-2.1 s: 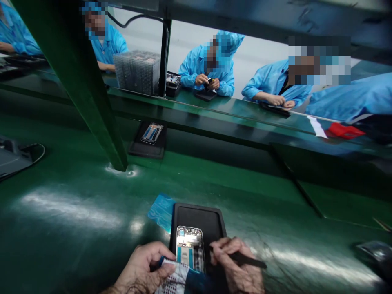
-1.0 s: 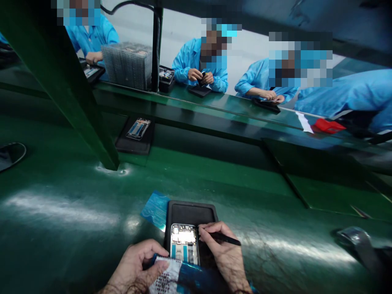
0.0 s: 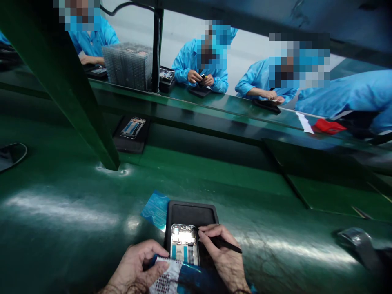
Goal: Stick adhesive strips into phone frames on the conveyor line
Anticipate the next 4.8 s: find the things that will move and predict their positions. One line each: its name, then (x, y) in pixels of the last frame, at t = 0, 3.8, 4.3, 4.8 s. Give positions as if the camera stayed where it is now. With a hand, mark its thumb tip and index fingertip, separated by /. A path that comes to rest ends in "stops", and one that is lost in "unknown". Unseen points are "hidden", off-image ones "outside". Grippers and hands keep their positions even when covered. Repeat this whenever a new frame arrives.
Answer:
white adhesive strip sheet with blue film: (172, 277) (163, 254) stops
black tweezers: (222, 242) (238, 242) (238, 237) (240, 236)
left hand: (167, 263)/(165, 260) (157, 236)/(153, 236) (158, 238)/(154, 237) (159, 240)/(153, 239)
right hand: (201, 231)/(207, 238) (225, 226)/(216, 223) (240, 223)/(221, 216) (235, 222)/(227, 221)

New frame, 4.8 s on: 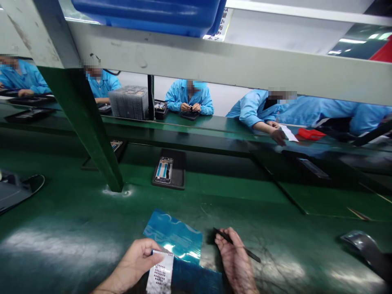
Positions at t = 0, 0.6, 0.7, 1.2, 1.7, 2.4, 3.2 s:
black tweezers: (238, 246) (233, 241) stops
right hand: (230, 231)/(226, 232) (222, 235)/(225, 231) (221, 236)/(225, 233) (219, 236)/(224, 234) stops

